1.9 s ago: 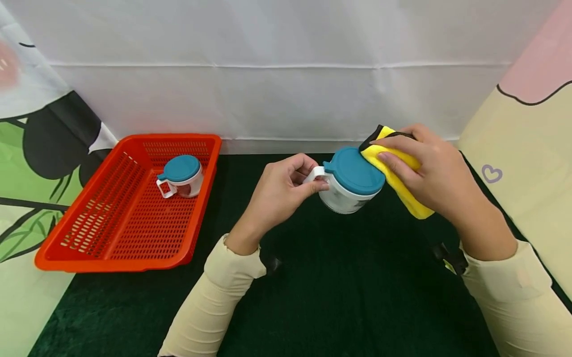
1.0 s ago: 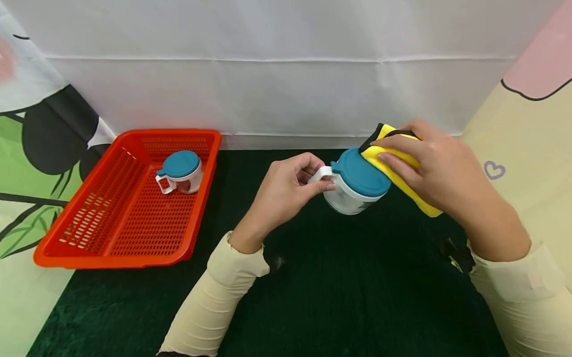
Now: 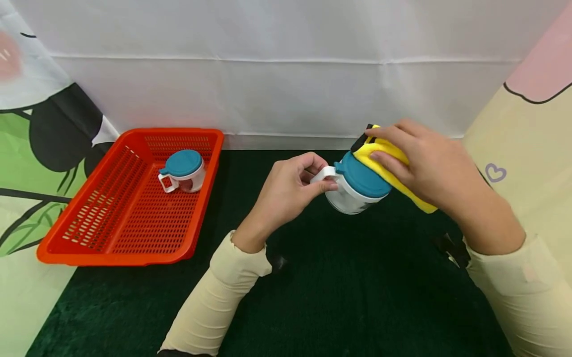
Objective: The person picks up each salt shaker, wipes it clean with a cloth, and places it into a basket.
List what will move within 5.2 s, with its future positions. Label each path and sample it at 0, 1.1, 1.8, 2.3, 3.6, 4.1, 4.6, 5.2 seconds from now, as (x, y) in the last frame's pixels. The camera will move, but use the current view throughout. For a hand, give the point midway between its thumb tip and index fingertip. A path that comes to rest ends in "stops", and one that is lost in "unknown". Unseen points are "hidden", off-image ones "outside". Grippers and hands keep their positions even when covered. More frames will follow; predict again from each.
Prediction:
clear salt shaker with teal lid: (357, 183) (355, 189) (359, 182) (349, 172) (343, 183) (348, 184) (335, 171) (342, 189)
yellow cloth with black trim: (391, 168) (371, 161) (384, 160) (396, 176) (361, 161) (385, 175) (366, 182) (358, 163)
left hand: (323, 180) (325, 181) (327, 178) (315, 173) (321, 177) (316, 182) (308, 173) (315, 184)
right hand: (358, 151) (349, 161) (359, 150) (371, 151) (342, 168) (354, 156) (345, 183) (340, 165)

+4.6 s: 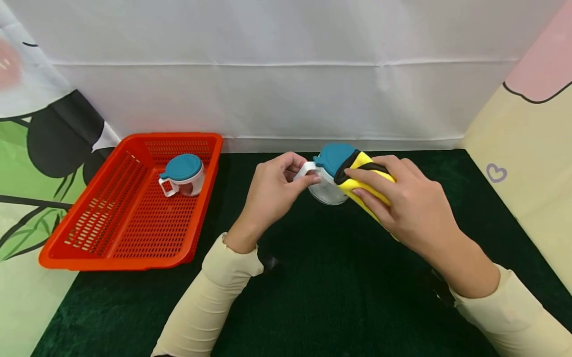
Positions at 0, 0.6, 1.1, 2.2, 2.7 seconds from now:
clear salt shaker with teal lid: (333, 174) (340, 191) (332, 174) (296, 150) (220, 143)
yellow cloth with black trim: (365, 183) (356, 165) (381, 179) (395, 201) (409, 206)
left hand: (306, 176) (314, 186) (298, 174) (255, 154) (181, 147)
right hand: (343, 185) (338, 167) (358, 163) (370, 178) (385, 182)

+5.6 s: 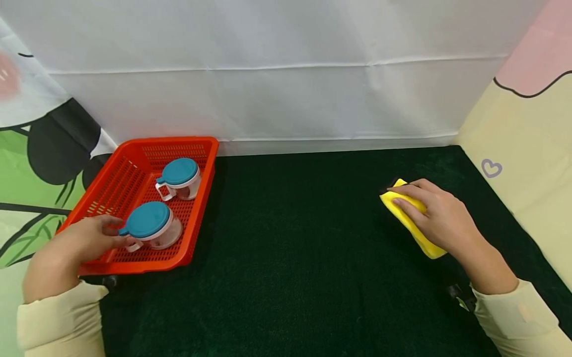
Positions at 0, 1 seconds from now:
left hand: (119, 231) (242, 169)

